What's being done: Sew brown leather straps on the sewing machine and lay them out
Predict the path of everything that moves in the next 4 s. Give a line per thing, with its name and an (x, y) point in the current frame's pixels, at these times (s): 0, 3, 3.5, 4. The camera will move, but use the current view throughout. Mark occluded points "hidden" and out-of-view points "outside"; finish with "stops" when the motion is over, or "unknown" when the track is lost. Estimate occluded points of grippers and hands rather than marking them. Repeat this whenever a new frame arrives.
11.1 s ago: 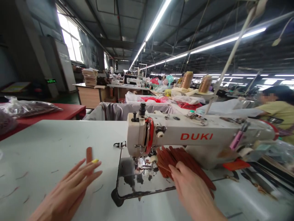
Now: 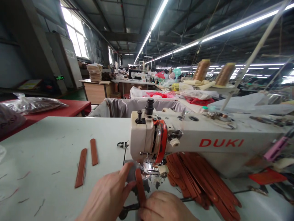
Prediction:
brown leather strap: (141, 188) (89, 154) stops
brown leather strap: hidden (208, 185) (147, 190) (144, 196)

